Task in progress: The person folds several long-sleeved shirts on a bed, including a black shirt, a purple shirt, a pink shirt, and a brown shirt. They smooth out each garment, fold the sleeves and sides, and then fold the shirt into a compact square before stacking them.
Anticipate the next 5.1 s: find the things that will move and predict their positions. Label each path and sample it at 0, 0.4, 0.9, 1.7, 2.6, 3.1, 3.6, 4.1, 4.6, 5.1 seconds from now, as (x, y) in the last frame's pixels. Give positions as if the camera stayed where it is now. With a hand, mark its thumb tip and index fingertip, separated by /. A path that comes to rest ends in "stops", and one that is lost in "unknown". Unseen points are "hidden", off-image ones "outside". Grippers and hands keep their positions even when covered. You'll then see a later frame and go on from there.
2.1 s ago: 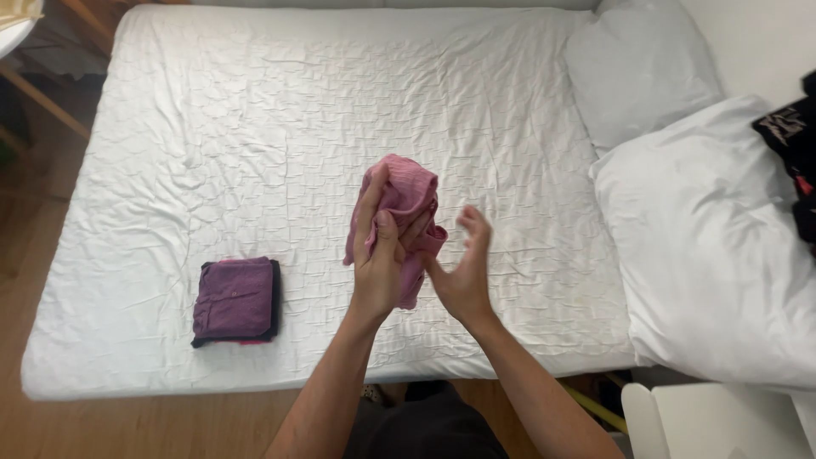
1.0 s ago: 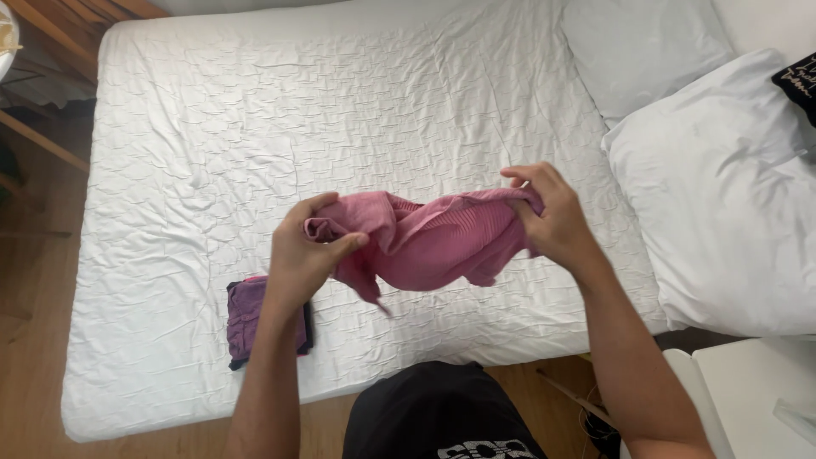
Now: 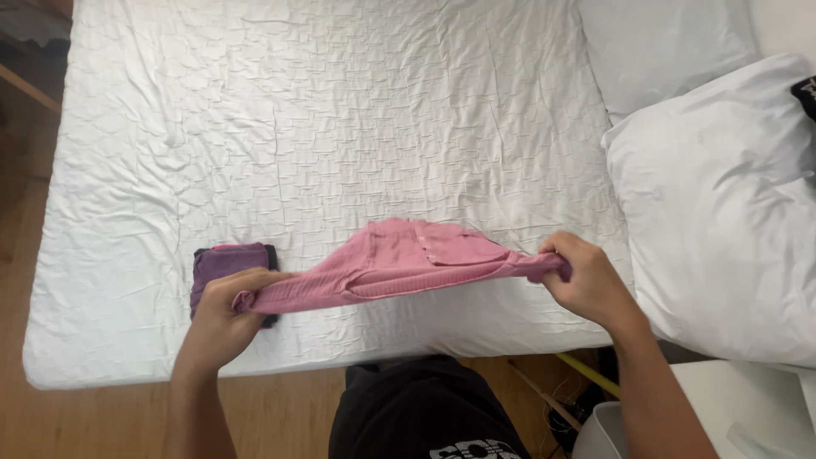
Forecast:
pink buttoned shirt: (408, 265) (422, 305) (401, 250) (405, 234) (407, 227) (424, 235) (430, 234) (434, 233) (437, 225) (418, 230)
left hand: (266, 305)/(291, 274) (272, 287)/(287, 280) (322, 163)/(318, 163) (347, 188)/(339, 176) (346, 303)/(338, 299) (414, 321)/(413, 299) (425, 282)/(421, 281) (497, 225)/(483, 212) (482, 213)/(477, 190) (424, 209)/(432, 196)
right hand: (544, 270)/(543, 256) (610, 268)/(585, 269) (478, 162)/(474, 159) (450, 169)/(459, 153) (341, 184)/(339, 173) (402, 176)/(403, 169) (450, 208)/(450, 199) (486, 282)/(509, 272) (492, 304)/(498, 293) (413, 322)/(419, 298)

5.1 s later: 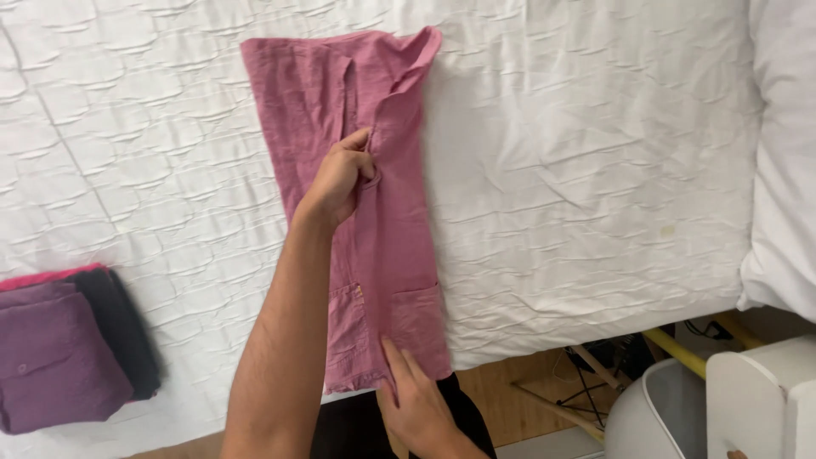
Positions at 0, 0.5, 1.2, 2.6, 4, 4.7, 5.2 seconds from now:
pink buttoned shirt: (370, 210) (362, 215) (365, 226) (334, 178) (359, 253) (364, 245) (341, 250)
left hand: (376, 170)/(387, 143) (330, 159)/(312, 144) (344, 368)/(304, 344) (308, 233)/(298, 213) (277, 219)/(330, 227) (354, 251)/(346, 219) (281, 346)/(264, 322)
right hand: (382, 381)/(387, 335) (346, 381)/(352, 338) (418, 362)/(439, 324) (390, 247)/(379, 232) (361, 214)/(346, 201) (373, 250)/(382, 206) (363, 302)/(334, 274)

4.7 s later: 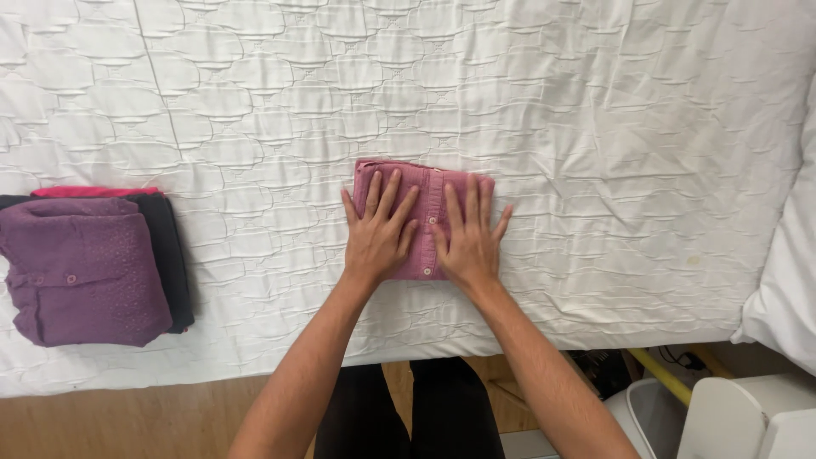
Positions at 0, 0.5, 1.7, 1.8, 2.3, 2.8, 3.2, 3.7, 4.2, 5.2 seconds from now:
pink buttoned shirt: (423, 219) (403, 219) outside outside outside stops
left hand: (417, 223)/(416, 189) (340, 303)/(328, 275) outside outside outside outside outside outside unknown
right hand: (432, 225)/(451, 183) (417, 274)/(394, 242) outside outside (35, 321)/(66, 261) (137, 335)/(158, 296) outside outside outside unknown

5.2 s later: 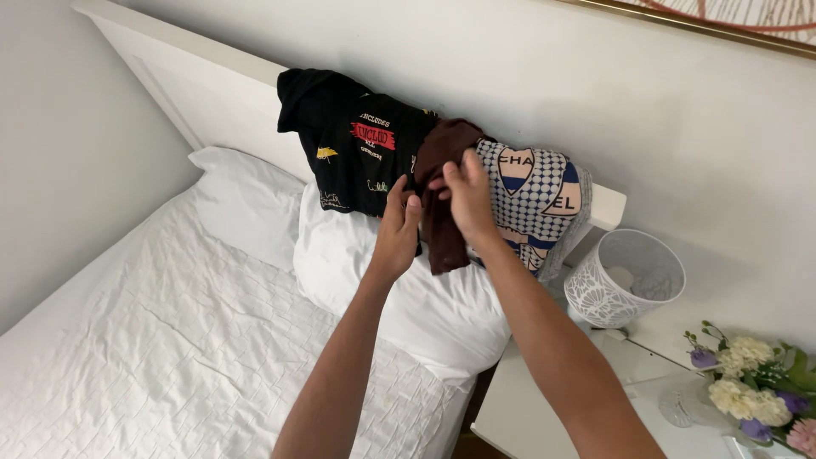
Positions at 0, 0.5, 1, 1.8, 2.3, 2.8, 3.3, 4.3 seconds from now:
dark brown shirt: (442, 191) (467, 149) (485, 203) (307, 394) outside outside outside outside
black shirt with colorful logos: (357, 140) (366, 152) (382, 238) stops
left hand: (416, 200)/(409, 181) (417, 134)/(456, 130) (471, 233)/(482, 208) (251, 383)/(264, 370) outside outside outside outside
right hand: (446, 163)/(446, 163) (458, 221)/(475, 212) (522, 192)/(499, 183) (317, 318)/(302, 304) outside outside outside outside

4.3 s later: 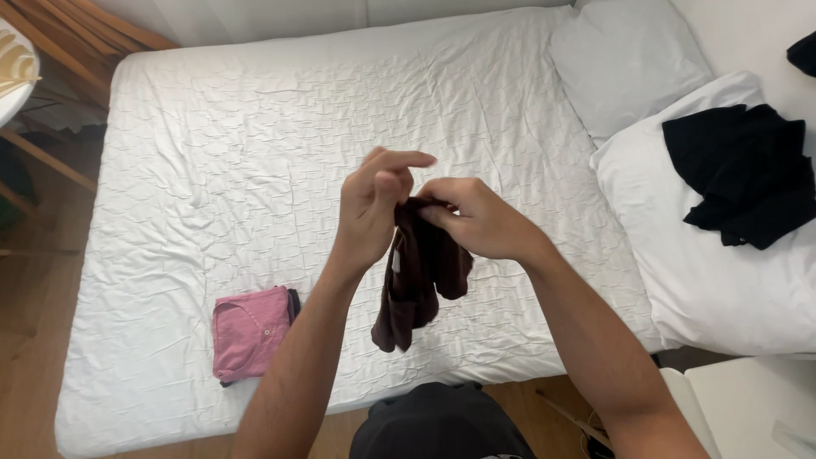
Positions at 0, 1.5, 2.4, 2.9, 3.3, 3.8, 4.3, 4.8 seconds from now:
dark brown shirt: (418, 270) (530, 257) (468, 209) (477, 281) (436, 273) (420, 247) (415, 249) (410, 245)
left hand: (387, 178)/(428, 166) (455, 234)/(460, 232) (345, 213)/(351, 207) (351, 282)/(357, 277) (359, 203)/(353, 201) (370, 186)/(367, 186) (366, 243)/(348, 230) (360, 281)/(348, 282)
right hand: (427, 217)/(411, 212) (594, 172)/(581, 169) (579, 173)/(579, 168) (600, 243)/(597, 246) (492, 192)/(495, 195) (460, 181)/(462, 179) (442, 204)/(446, 187) (342, 208)/(343, 196)

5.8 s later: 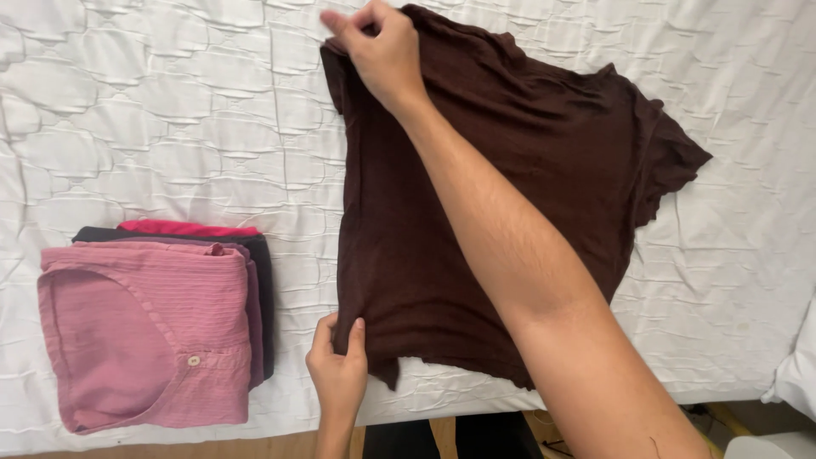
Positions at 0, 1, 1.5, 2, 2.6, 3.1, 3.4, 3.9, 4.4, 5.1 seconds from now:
dark brown shirt: (485, 198) (535, 228) (534, 228) (541, 225) (543, 222) (525, 220) (519, 222) (511, 225) (500, 227) (487, 223)
left hand: (364, 322)/(356, 316) (517, 385)/(504, 341) (518, 307)/(511, 297) (665, 265)/(667, 219) (671, 198)/(672, 188) (514, 140)/(514, 126) (549, 140)/(532, 127) (515, 146)/(508, 113) (477, 135)/(475, 78) (495, 133)/(490, 85)
right hand: (327, 25)/(352, 34) (560, 122)/(572, 82) (561, 237)/(563, 221) (581, 360)/(594, 354) (573, 389)/(582, 372) (513, 389)/(516, 351) (501, 392)/(502, 349) (476, 397)/(493, 340) (490, 391)/(491, 335) (535, 129)/(544, 88)

